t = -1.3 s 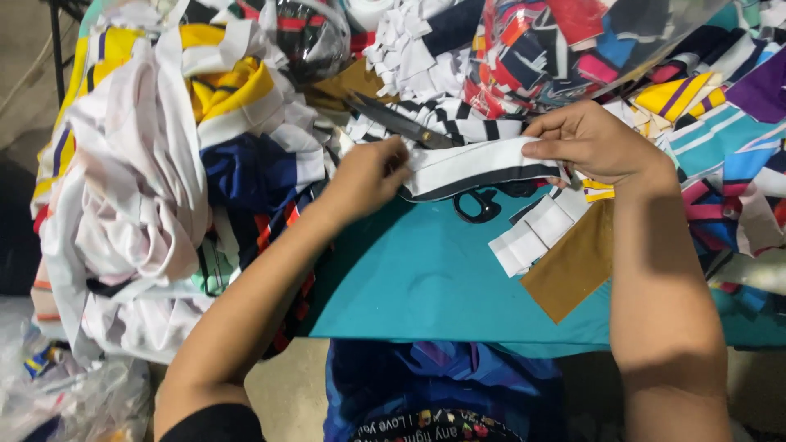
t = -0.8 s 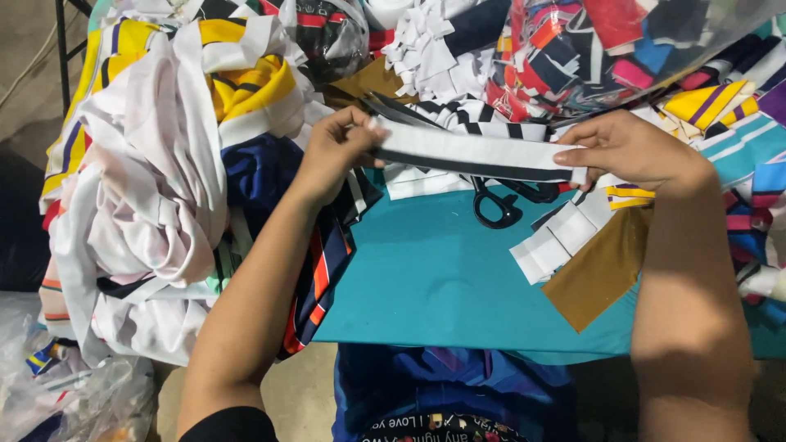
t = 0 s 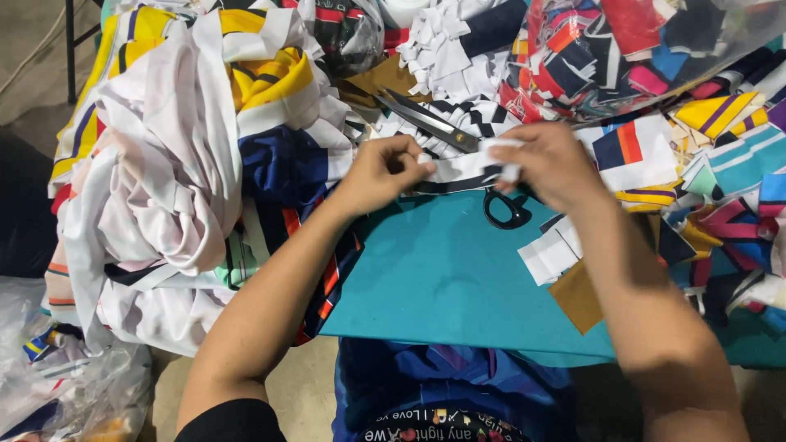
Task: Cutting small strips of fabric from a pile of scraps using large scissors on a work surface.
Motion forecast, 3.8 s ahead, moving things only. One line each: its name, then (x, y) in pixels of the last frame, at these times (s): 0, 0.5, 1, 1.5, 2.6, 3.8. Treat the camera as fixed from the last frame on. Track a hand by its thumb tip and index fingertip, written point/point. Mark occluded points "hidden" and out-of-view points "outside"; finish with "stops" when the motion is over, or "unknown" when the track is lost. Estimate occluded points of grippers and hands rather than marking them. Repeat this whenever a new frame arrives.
white fabric strip with black stripe: (461, 173) (444, 175) (453, 183) (440, 183) (456, 187) hidden
left hand: (431, 167)/(426, 167) (448, 181)/(431, 176) (438, 175)/(445, 183) (410, 144)/(416, 140) (442, 179)/(445, 178) (538, 196)/(547, 172)
right hand: (492, 151)/(490, 149) (457, 175)/(446, 168) (445, 194)/(443, 141) (450, 196)/(446, 190) (461, 186)/(453, 170) (598, 146)/(604, 112)

